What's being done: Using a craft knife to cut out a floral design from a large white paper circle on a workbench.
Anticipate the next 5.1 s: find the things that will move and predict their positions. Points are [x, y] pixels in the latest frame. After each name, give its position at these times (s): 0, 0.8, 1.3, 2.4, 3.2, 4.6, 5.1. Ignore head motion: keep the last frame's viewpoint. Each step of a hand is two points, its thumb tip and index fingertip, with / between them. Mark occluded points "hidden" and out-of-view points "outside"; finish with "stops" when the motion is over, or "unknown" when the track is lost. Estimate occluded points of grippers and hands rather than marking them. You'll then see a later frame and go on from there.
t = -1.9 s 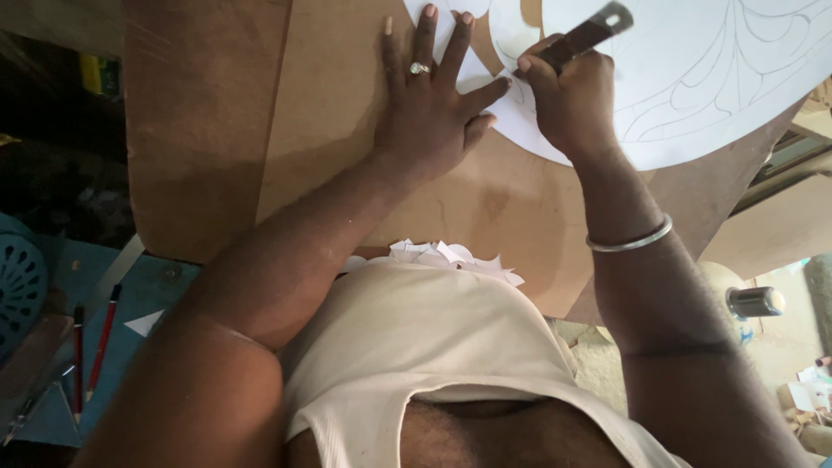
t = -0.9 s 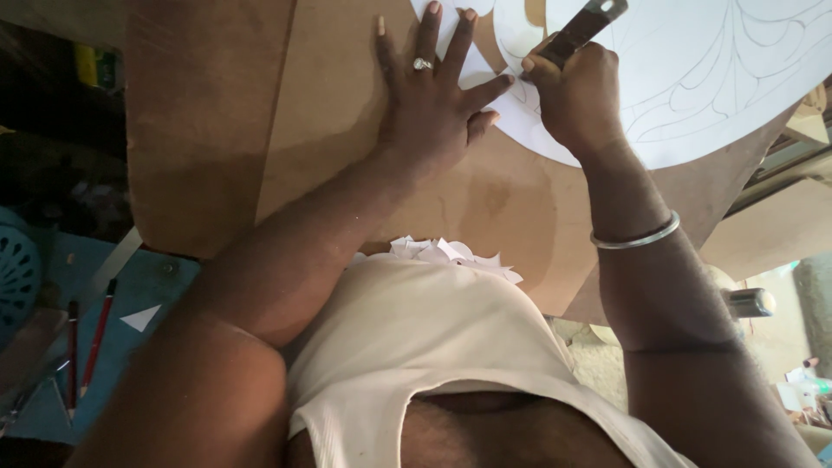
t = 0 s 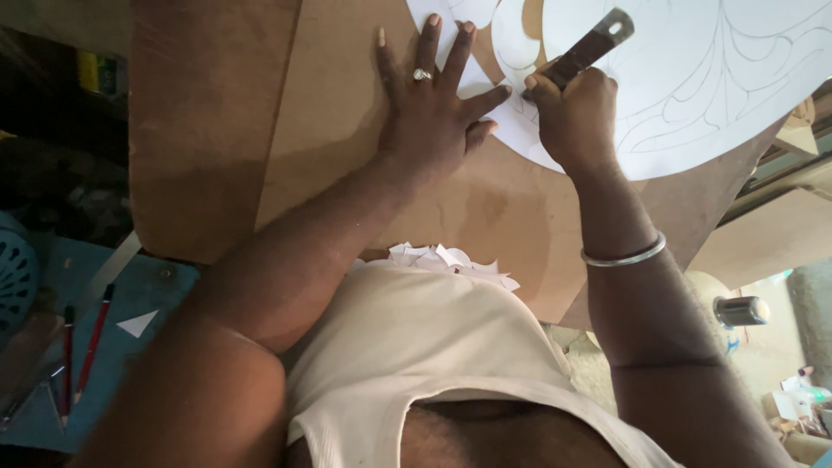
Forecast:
craft knife with flat metal handle: [581, 55] [586, 69] [588, 77] [600, 91] [597, 86] [627, 127] [626, 127]
small white paper cutout: hidden hidden hidden hidden hidden [508, 40] [495, 160]
left hand: [492, 127]/[505, 89] [493, 127]/[503, 89] [492, 129]/[503, 88] [494, 129]/[501, 85] [496, 127]/[504, 80] [506, 93]/[501, 89] [499, 146]/[495, 120]
right hand: [531, 79]/[539, 86] [535, 91]/[537, 96] [534, 94]/[538, 99] [541, 97]/[539, 98] [541, 94]/[540, 93] [573, 106]/[571, 101] [571, 109]/[571, 103]

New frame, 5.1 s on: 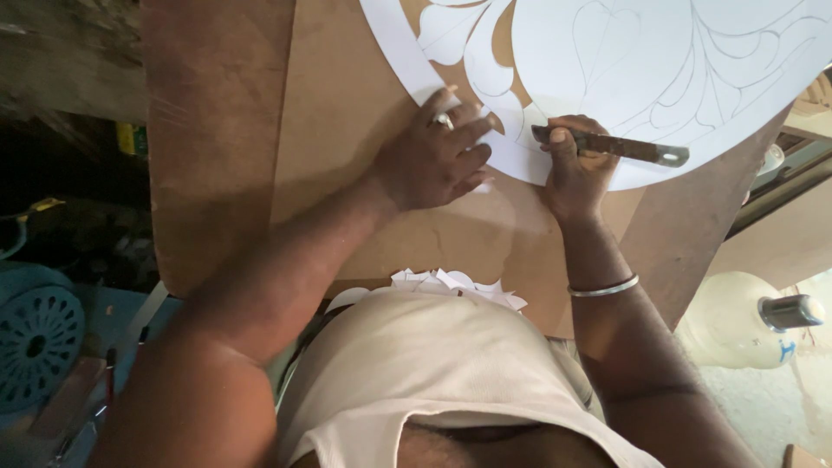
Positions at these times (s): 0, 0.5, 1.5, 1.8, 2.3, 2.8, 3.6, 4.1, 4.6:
craft knife with flat metal handle: [611, 146] [586, 132] [553, 92] [534, 85] [584, 113] [596, 135] [619, 170] [619, 184] [617, 200]
left hand: [485, 173]/[479, 148] [483, 154]/[485, 108] [484, 158]/[481, 96] [485, 158]/[482, 94] [487, 160]/[489, 109] [487, 159]/[493, 118] [483, 166]/[486, 114] [477, 150]/[473, 98] [479, 155]/[477, 99]
right hand: [554, 132]/[555, 126] [532, 126]/[529, 122] [505, 107]/[508, 109] [495, 105]/[503, 105] [527, 123]/[528, 123] [541, 127]/[539, 127] [572, 152]/[572, 136] [574, 166]/[571, 152] [570, 183]/[569, 170]

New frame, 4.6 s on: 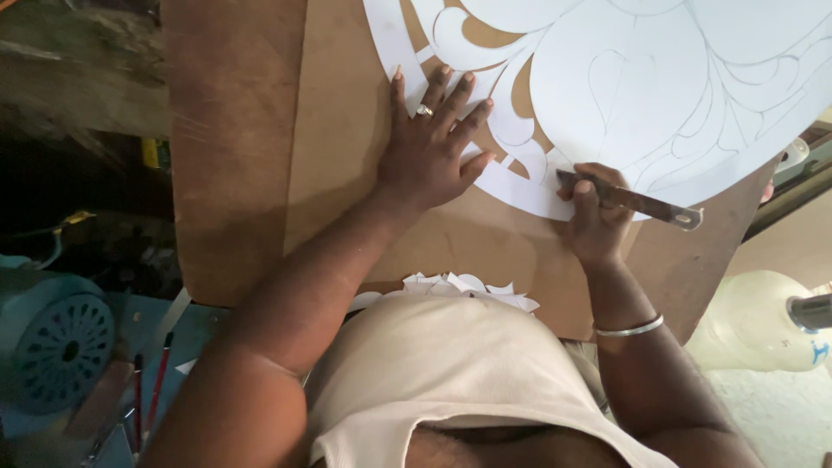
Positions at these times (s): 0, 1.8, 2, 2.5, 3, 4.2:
craft knife with flat metal handle: [630, 199] [596, 89] [593, 86] [591, 88] [592, 91] [578, 86]
left hand: [489, 158]/[485, 104] [504, 133]/[486, 82] [502, 125]/[478, 84] [504, 124]/[479, 86] [503, 129]/[488, 79] [502, 125]/[473, 100]
right hand: [582, 183]/[580, 170] [542, 95]/[539, 100] [539, 93]/[536, 101] [538, 95]/[533, 105] [537, 99]/[532, 105] [531, 96]/[529, 111]

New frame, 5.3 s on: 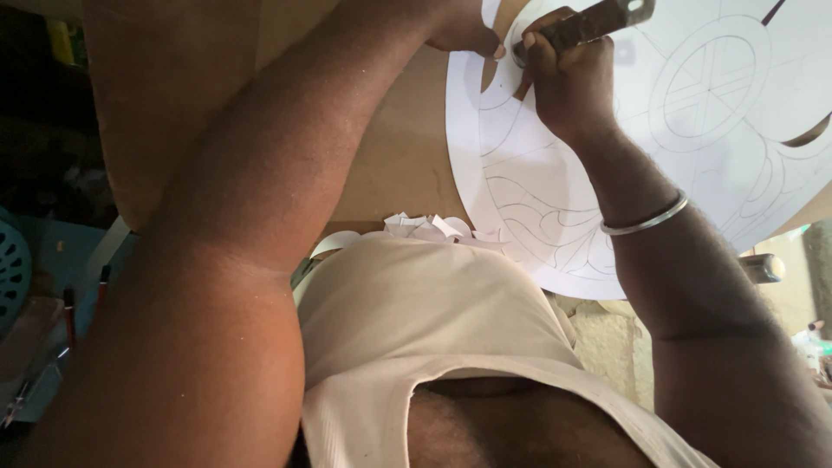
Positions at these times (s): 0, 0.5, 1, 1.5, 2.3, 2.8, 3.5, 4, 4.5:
craft knife with flat metal handle: [585, 26] [584, 34] [614, 31] [598, 20] [581, 9] [584, 10] [587, 19] [582, 26] [582, 28]
left hand: [497, 54]/[474, 20] [494, 47]/[469, 15] [496, 60]/[474, 9] [494, 61]/[461, 13] [492, 60]/[457, 24] [491, 57]/[455, 27] [494, 55]/[464, 23] [493, 57]/[465, 21] unknown
right hand: [535, 38]/[531, 43] [536, 48]/[533, 51] [542, 39]/[538, 43] [534, 22]/[526, 36] [533, 17]/[527, 33] [533, 20]/[527, 49] [536, 35]/[531, 39] [530, 45]/[527, 51] [528, 54]/[523, 59]

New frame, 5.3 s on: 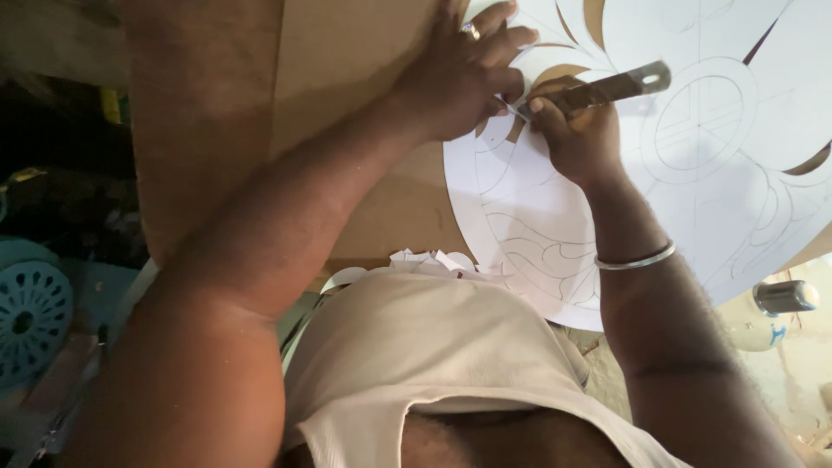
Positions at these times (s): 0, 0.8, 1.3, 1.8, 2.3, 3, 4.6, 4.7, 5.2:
craft knife with flat metal handle: [601, 91] [620, 98] [621, 101] [618, 105] [625, 106] [786, 309] hidden [632, 43] [599, 57]
large white paper circle with floral design: [670, 146] [670, 146] [670, 146] [670, 146] [670, 146] [658, 139] [492, 43] [487, 57] [487, 57]
left hand: [501, 109]/[506, 99] [527, 69]/[529, 71] [501, 82]/[501, 66] [501, 113]/[497, 101] [486, 163]/[487, 120] [476, 162]/[480, 112] [502, 161]/[514, 103] [497, 161]/[513, 101] [500, 157]/[506, 95]
right hand: [534, 102]/[533, 102] [555, 97]/[553, 92] [556, 99]/[555, 96] [555, 102]/[553, 99] [567, 100]/[566, 95] [777, 272]/[754, 259] [604, 13]/outside [563, 64]/[574, 47] [541, 76]/[548, 71]

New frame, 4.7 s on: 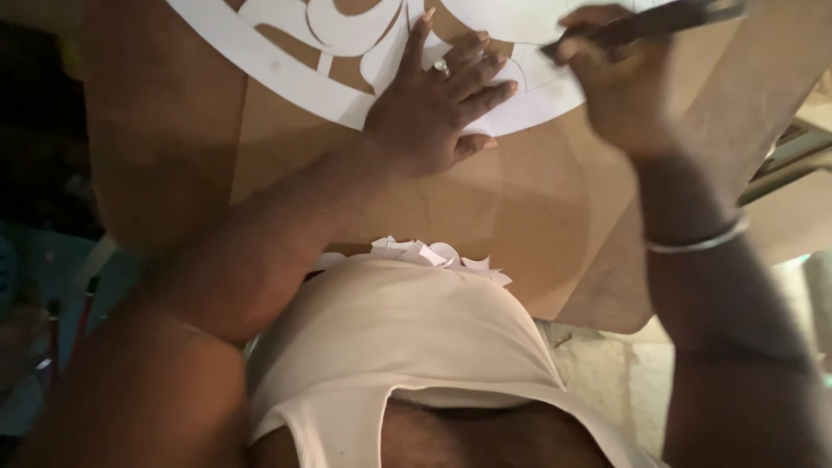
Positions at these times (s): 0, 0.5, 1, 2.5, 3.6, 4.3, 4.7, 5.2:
craft knife with flat metal handle: [640, 26] [603, 40] [601, 40] [584, 36] [592, 49] [590, 55] [639, 72] outside
left hand: [489, 146]/[510, 82] [492, 141]/[503, 75] [492, 142]/[507, 74] [493, 138]/[505, 72] [491, 139]/[507, 74] [489, 139]/[506, 78] [454, 148]/[500, 106] [500, 132]/[517, 63]
right hand: [566, 44]/[578, 26] [541, 57]/[548, 52] [544, 58]/[547, 52] [535, 60]/[538, 62] [541, 72]/[541, 73] [539, 82]/[545, 81] [576, 80]/[575, 72] [541, 31]/[546, 29]

